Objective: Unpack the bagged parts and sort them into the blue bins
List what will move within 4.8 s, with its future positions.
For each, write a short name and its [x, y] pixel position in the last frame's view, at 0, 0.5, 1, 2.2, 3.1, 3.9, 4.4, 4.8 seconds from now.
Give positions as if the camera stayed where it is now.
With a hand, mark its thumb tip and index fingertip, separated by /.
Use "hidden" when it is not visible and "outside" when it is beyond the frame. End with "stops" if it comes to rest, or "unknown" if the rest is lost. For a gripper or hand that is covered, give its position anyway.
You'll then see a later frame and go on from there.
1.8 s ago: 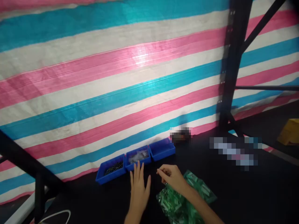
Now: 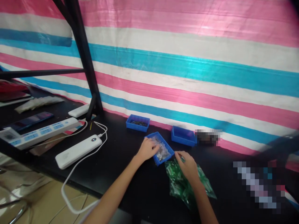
blue plastic bin: [160, 148] [160, 149] [160, 149] [164, 147] [162, 149] [156, 150] [161, 150] [169, 146]
bunch of clear bags of pale parts: [161, 151] [160, 151] [160, 150] [165, 147] hidden hidden [154, 164] [154, 164]
left hand: [159, 145]/[154, 152] [159, 145]/[153, 152] [158, 146]/[153, 154] [164, 151]/[163, 140] [154, 142]/[157, 139] [151, 143]/[151, 140] [150, 139]/[150, 138] [152, 141]/[153, 140]
right hand: [176, 154]/[174, 154] [171, 157]/[171, 158] [170, 159]/[170, 149] [169, 160]/[174, 146] [159, 168]/[169, 147] [158, 171]/[166, 147] [160, 168]/[168, 147] [167, 163]/[176, 144]

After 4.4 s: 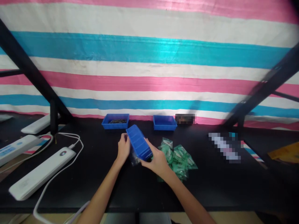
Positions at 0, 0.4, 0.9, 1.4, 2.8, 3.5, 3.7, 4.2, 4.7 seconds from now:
blue plastic bin: [139, 143] [146, 137] [154, 135] [149, 137] [144, 126] [141, 122] stops
left hand: [129, 135]/[130, 134] [133, 136]/[134, 135] [140, 146]/[140, 148] [137, 140]/[138, 144] [142, 133]/[144, 132] [141, 126]/[143, 126] [143, 125]/[144, 125] [141, 125]/[144, 125] [143, 125]/[147, 122]
right hand: [142, 161]/[146, 138] [148, 153]/[153, 134] [162, 139]/[167, 130] [155, 152]/[158, 135] [176, 135]/[176, 130] [174, 135]/[171, 132] [172, 136]/[169, 133] [171, 135]/[170, 132] [169, 135]/[168, 134]

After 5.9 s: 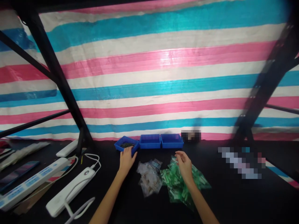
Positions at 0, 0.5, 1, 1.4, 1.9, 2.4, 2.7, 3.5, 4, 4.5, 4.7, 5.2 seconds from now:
blue plastic bin: [127, 145] [122, 168] [127, 171] [145, 170] [144, 169] [142, 171] [141, 171] [139, 170] [145, 166] [151, 166] [147, 169] [124, 147]
bunch of clear bags of pale parts: [150, 177] [149, 174] [156, 173] [148, 166] stops
pile of brass nails: [127, 145] [122, 169] [128, 172] [145, 170] hidden hidden hidden hidden [138, 177] stops
left hand: [135, 152]/[134, 147] [132, 182]/[131, 184] [134, 185]/[137, 186] [146, 191]/[148, 182] [140, 181]/[138, 167] [140, 181]/[136, 170] [138, 183]/[133, 171] [138, 185]/[137, 172] [138, 180]/[135, 171] [141, 182]/[137, 167] [142, 191]/[149, 183] [128, 155]/[130, 154]
right hand: [177, 155]/[176, 153] [144, 198]/[141, 192] [150, 178]/[152, 167] [147, 185]/[155, 170] [142, 189]/[152, 170] [142, 190]/[151, 170] [143, 191]/[151, 171] [144, 191]/[147, 173] [147, 187]/[156, 173] [153, 184]/[166, 172] [153, 185]/[163, 172] [155, 186]/[159, 174]

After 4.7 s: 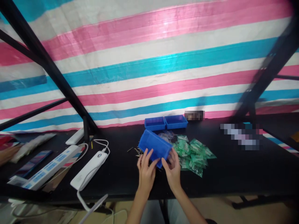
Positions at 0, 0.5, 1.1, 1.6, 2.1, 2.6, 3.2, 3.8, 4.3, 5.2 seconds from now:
blue plastic bin: [155, 147] [131, 130] [134, 126] stops
bunch of clear bags of pale parts: [167, 136] [167, 136] [167, 136] [168, 136] [161, 141] stops
pile of brass nails: [147, 154] [147, 154] [147, 154] [147, 154] [147, 154] [147, 154] [145, 143] [145, 146] [145, 143] [148, 145]
pile of bags of green parts: [193, 154] [193, 154] [193, 154] [189, 153] [183, 151] [185, 153] stops
left hand: [154, 165]/[159, 158] [136, 137]/[138, 136] [138, 129]/[143, 127] [171, 146]/[174, 140] [175, 167]/[175, 144] [137, 147]/[135, 137] [138, 141]/[141, 135] [135, 139]/[138, 134] [136, 141]/[139, 136] [145, 138]/[144, 133]
right hand: [164, 159]/[171, 148] [166, 159]/[168, 150] [160, 162]/[157, 158] [196, 155]/[196, 144] [187, 151]/[185, 141] [164, 179]/[156, 157] [139, 155]/[136, 148] [145, 190]/[136, 176] [138, 164]/[134, 154] [150, 164]/[147, 156]

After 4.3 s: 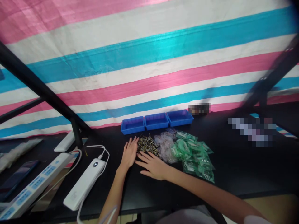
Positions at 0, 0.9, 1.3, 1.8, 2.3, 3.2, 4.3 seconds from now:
pile of bags of green parts: [193, 155] [193, 155] [192, 153] [184, 152] [192, 153] [194, 154] [194, 155]
left hand: [137, 145]/[139, 138] [147, 141]/[144, 134] [144, 137]/[143, 132] [147, 139]/[149, 134] [187, 156]/[190, 152] [192, 161]/[194, 157] [164, 141]/[165, 140]
right hand: [141, 174]/[135, 162] [155, 172]/[151, 162] [181, 162]/[178, 150] [189, 151]/[187, 140] [183, 136]/[181, 127] [184, 133]/[189, 131] [175, 137]/[172, 139]

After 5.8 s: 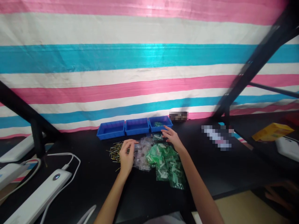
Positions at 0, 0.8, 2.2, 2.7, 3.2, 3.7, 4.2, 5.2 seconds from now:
pile of bags of green parts: [167, 163] [164, 158] [159, 157] stops
small bag of green parts: hidden hidden [147, 144] [147, 144] [162, 131] [163, 130] [152, 136] [157, 131]
left hand: [133, 144]/[138, 144] [183, 201]/[188, 189] [145, 149]/[146, 149] [140, 146]/[142, 145] [142, 147]/[145, 145] [141, 146]/[144, 145] [145, 147]/[146, 146] [143, 146]/[143, 141]
right hand: [164, 133]/[163, 126] [159, 138]/[158, 135] [152, 146]/[152, 147] [150, 145]/[150, 143] [166, 128]/[164, 130] [167, 128]/[167, 131] [158, 135]/[156, 135] [161, 130]/[160, 132]

